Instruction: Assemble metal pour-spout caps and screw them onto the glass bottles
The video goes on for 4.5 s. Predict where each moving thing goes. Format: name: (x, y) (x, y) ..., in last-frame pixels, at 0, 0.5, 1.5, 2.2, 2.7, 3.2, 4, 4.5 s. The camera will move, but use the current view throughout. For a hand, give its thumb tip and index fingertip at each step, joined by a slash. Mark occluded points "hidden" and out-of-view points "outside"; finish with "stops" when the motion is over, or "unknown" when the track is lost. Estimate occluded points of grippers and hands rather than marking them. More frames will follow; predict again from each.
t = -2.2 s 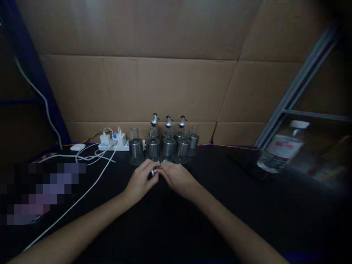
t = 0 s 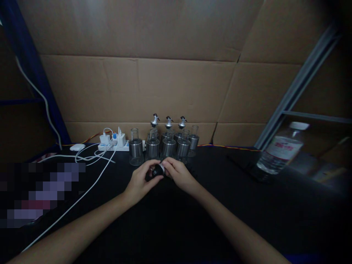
small black spout cap piece: hidden hidden (177, 151) (176, 152) (168, 158) (160, 167) hidden hidden
left hand: (161, 177)/(160, 163) (159, 173)/(160, 162) (162, 205)/(153, 196) (164, 194)/(168, 188) (159, 175)/(161, 170) (157, 173)/(157, 164) (159, 180)/(162, 170) (160, 182)/(164, 170)
right hand: (163, 161)/(163, 170) (162, 164)/(161, 167) (176, 152)/(175, 147) (176, 152)/(175, 148) (170, 158)/(167, 152) (161, 169)/(159, 164) (165, 172)/(166, 172) (166, 175)/(164, 175)

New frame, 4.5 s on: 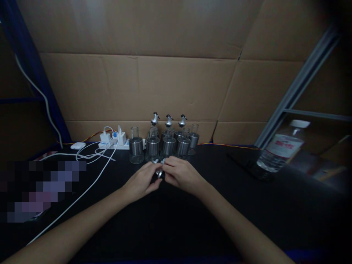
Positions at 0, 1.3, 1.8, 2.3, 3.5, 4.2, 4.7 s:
silver metal pour spout: (158, 173) (159, 173) (154, 169) (154, 170) (153, 168) (155, 173) (157, 172)
left hand: (160, 179)/(164, 168) (161, 180)/(165, 169) (157, 173)/(158, 166) (159, 176)/(161, 166) (157, 172)/(159, 159) (161, 179)/(162, 167) (159, 177)/(162, 164)
right hand: (166, 173)/(164, 173) (167, 172)/(165, 175) (161, 170)/(160, 169) (157, 172)/(159, 172) (158, 170)/(158, 169) (162, 174)/(162, 174) (166, 171)/(165, 172)

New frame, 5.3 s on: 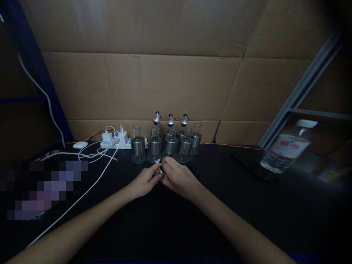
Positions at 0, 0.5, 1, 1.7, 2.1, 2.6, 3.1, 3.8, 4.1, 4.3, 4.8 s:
left hand: (162, 175)/(166, 166) (163, 174)/(166, 165) (163, 174)/(165, 164) (163, 175)/(167, 167) (164, 177)/(169, 171) (164, 179)/(169, 175) (162, 174)/(165, 166) (162, 174)/(165, 167) (163, 175)/(167, 166) (163, 176)/(168, 167) (163, 178)/(168, 170)
right hand: (164, 175)/(162, 173) (166, 171)/(166, 169) (167, 169)/(165, 167) (164, 179)/(168, 176) (168, 176)/(170, 178) (171, 177)/(172, 178) (165, 173)/(164, 173) (168, 172)/(164, 170) (169, 170)/(166, 169) (169, 170)/(167, 170) (171, 171)/(171, 173)

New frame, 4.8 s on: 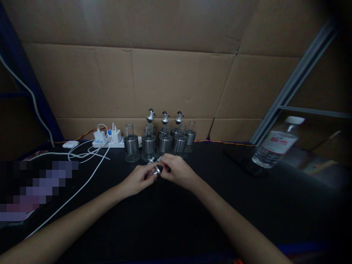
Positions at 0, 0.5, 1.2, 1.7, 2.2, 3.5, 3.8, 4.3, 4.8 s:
silver metal pour spout: (157, 170) (154, 169) (154, 171) (155, 171) (155, 169) (151, 167) (152, 165) (154, 165) (156, 164)
left hand: (156, 176)/(162, 168) (155, 172)/(159, 167) (155, 174)/(161, 168) (157, 174)/(163, 164) (156, 173)/(161, 162) (153, 170)/(155, 158) (152, 169)/(155, 159) (155, 169)/(159, 159) (154, 170)/(160, 161)
right hand: (165, 169)/(164, 171) (161, 168)/(161, 169) (157, 176)/(161, 172) (162, 175)/(166, 174) (160, 171)/(164, 170) (159, 167)/(155, 164) (159, 166)/(156, 163) (160, 166)/(160, 164) (161, 163)/(162, 162)

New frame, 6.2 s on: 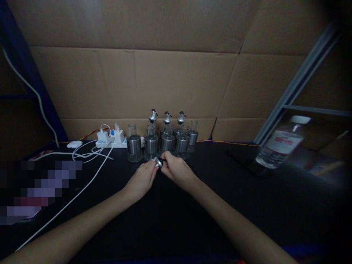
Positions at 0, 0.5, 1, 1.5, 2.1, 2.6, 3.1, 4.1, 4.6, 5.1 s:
small black spout cap piece: (163, 160) (164, 159) (164, 161) (165, 163) (166, 163) (166, 162) (167, 159) (190, 153) hidden hidden
left hand: (158, 168)/(160, 171) (158, 168)/(161, 169) (158, 168)/(161, 171) (159, 170)/(161, 169) (160, 172)/(160, 171) (158, 169)/(158, 172) (158, 166)/(159, 170) (151, 160)/(151, 161) (156, 169)/(158, 165) (158, 175)/(158, 171)
right hand: (164, 164)/(162, 161) (164, 163)/(164, 161) (163, 165)/(162, 162) (163, 167)/(163, 164) (166, 167)/(166, 167) (166, 162)/(167, 165) (166, 159)/(167, 160) (188, 153)/(189, 150) (197, 161)/(200, 160) (199, 151)/(197, 152)

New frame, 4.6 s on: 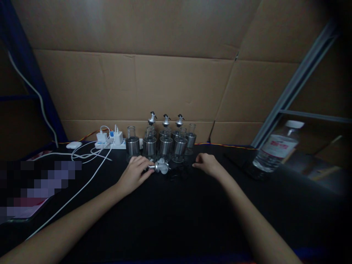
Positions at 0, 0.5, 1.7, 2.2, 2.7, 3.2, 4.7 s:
silver metal pour spout: (155, 167) (156, 171) hidden hidden (150, 166) (147, 168) hidden
steel-sleeved glass bottle with spout: (178, 134) (178, 134) (178, 133) (178, 131) (187, 98) (155, 169) (148, 172)
left hand: (154, 170)/(156, 166) (155, 176)/(156, 172) (152, 173)/(156, 170) (147, 172)/(155, 169) (143, 167)/(149, 164) (147, 172)/(152, 159) (163, 182)/(156, 163)
right hand: (195, 163)/(197, 162) (197, 153)/(195, 155) (177, 121)/(177, 117) (178, 122)/(180, 115) (188, 63)/(199, 47) (156, 147)/(159, 135) (152, 135)/(154, 148)

